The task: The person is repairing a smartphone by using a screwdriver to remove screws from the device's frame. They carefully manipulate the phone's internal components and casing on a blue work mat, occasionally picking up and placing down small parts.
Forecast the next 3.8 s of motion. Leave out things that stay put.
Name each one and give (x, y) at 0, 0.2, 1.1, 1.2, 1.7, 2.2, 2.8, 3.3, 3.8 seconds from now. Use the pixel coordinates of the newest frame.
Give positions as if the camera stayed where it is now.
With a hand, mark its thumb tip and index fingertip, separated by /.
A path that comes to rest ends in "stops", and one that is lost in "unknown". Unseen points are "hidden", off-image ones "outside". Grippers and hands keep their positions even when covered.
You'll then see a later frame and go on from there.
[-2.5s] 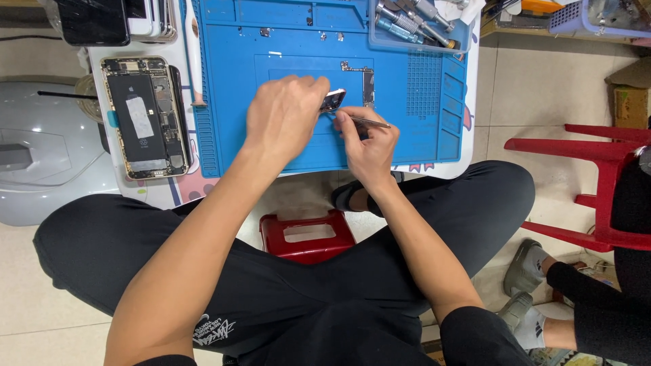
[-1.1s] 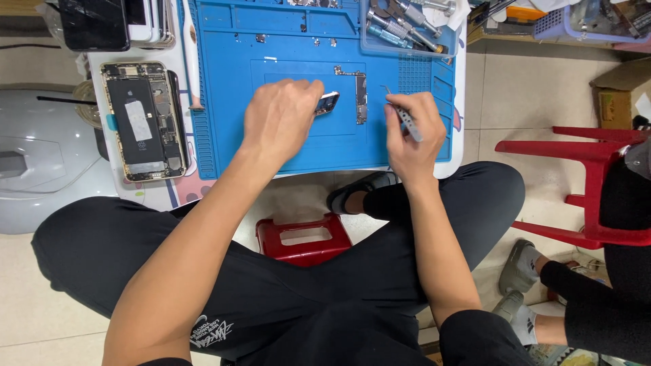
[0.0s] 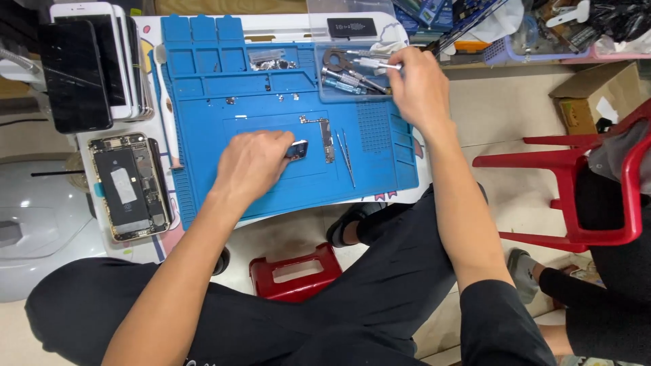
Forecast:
silver precision screwdriver: (378, 64) (392, 68) (308, 146) (304, 145) (302, 143) (302, 146) (302, 148) (298, 148) (292, 149)
left hand: (282, 158)/(277, 153) (285, 154)/(276, 150) (284, 156)/(280, 148) (283, 155)/(280, 148) (280, 154)/(278, 150) (273, 155)/(287, 136) (274, 159)/(286, 138) (280, 154)/(280, 149) (283, 152)/(275, 153)
right hand: (389, 69)/(390, 66) (401, 65)/(400, 61) (301, 142)/(305, 143) (300, 142)/(304, 143) (296, 141)/(302, 144) (297, 141)/(299, 146) (297, 142)/(299, 147) (293, 144)/(303, 147) (291, 139)/(288, 135)

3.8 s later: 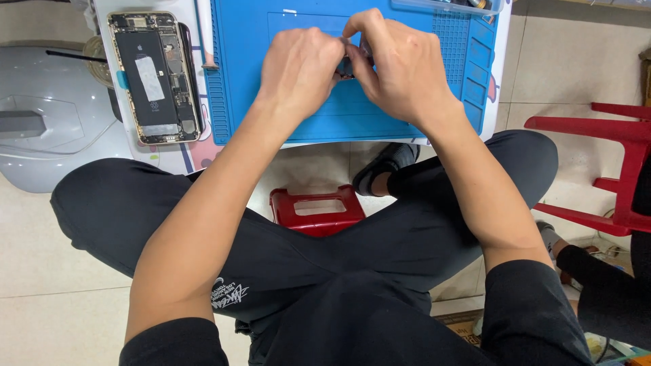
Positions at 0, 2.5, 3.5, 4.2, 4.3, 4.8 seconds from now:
rose-gold phone housing: (343, 68) (341, 65) (341, 64) (348, 64) (347, 64) (331, 61)
curved metal tweezers: (409, 92) (409, 92) (409, 92) (409, 92) (403, 80) (430, 123)
left hand: (334, 67)/(324, 66) (327, 62)/(320, 63) (323, 69)/(319, 67) (316, 64)/(332, 55) (322, 70)/(333, 56) (301, 50)/(339, 37)

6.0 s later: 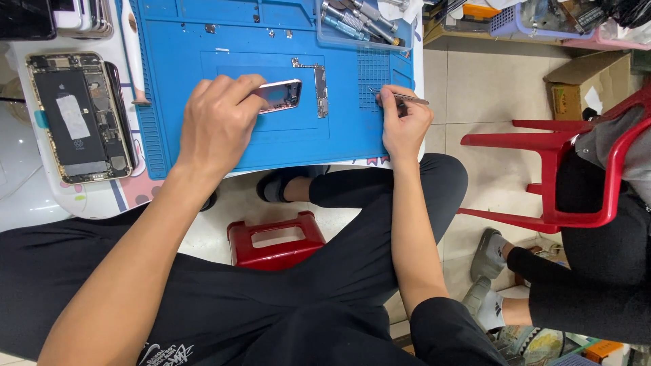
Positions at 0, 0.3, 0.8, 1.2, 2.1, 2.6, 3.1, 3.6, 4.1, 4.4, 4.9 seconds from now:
rose-gold phone housing: (271, 98) (272, 98) (270, 102) (272, 103) (276, 105) (276, 105) (274, 105) (275, 106) (280, 105) (276, 109) (277, 109)
curved metal tweezers: (401, 97) (394, 97) (338, 121) (310, 122) (311, 152) (308, 152) (301, 155) (301, 153) (309, 126) (306, 121) (307, 122)
left hand: (253, 103)/(257, 111) (262, 112)/(261, 113) (277, 123)/(277, 116) (275, 120)/(270, 129) (281, 121)/(275, 121) (282, 119)/(275, 120) (278, 116)/(275, 121) (280, 120)/(275, 120) (252, 107)/(254, 123) (257, 107)/(256, 120) (265, 109)/(260, 123)
right hand: (387, 86)/(380, 86) (386, 86)/(379, 87) (333, 111)/(326, 117) (305, 118)/(300, 131) (300, 138)/(299, 137) (297, 136)/(297, 135) (296, 137)/(295, 135) (298, 137)/(298, 133) (300, 119)/(298, 122) (296, 112)/(291, 118) (293, 113)/(289, 119)

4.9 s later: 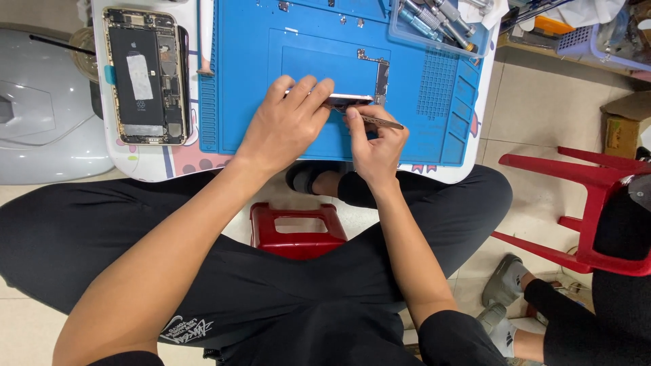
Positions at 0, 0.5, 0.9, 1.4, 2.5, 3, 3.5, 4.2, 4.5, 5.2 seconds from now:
rose-gold phone housing: (339, 101) (341, 101) (340, 100) (343, 102) (347, 88) (349, 92) (349, 90) (346, 92) stops
curved metal tweezers: (371, 119) (375, 121) (373, 123) (370, 124) (431, 136) (449, 121) stops
silver precision screwdriver: hidden hidden hidden hidden hidden hidden (475, 9) (378, 84) (374, 88) (373, 87)
left hand: (327, 99)/(319, 112) (326, 97)/(319, 110) (327, 94)/(318, 111) (326, 96)/(317, 112) (323, 93)/(320, 104) (323, 100)/(319, 105) (325, 91)/(322, 105) (323, 87)/(319, 105) (322, 89)/(320, 107) (335, 89)/(325, 105)
right hand: (352, 107)/(347, 112) (354, 108)/(349, 112) (354, 109)/(348, 112) (353, 109)/(347, 113) (445, 104)/(447, 87) (466, 17)/(470, 16) (474, 10)/(482, 10) (389, 74)/(388, 79) (376, 76)/(379, 80) (373, 75)/(377, 85)

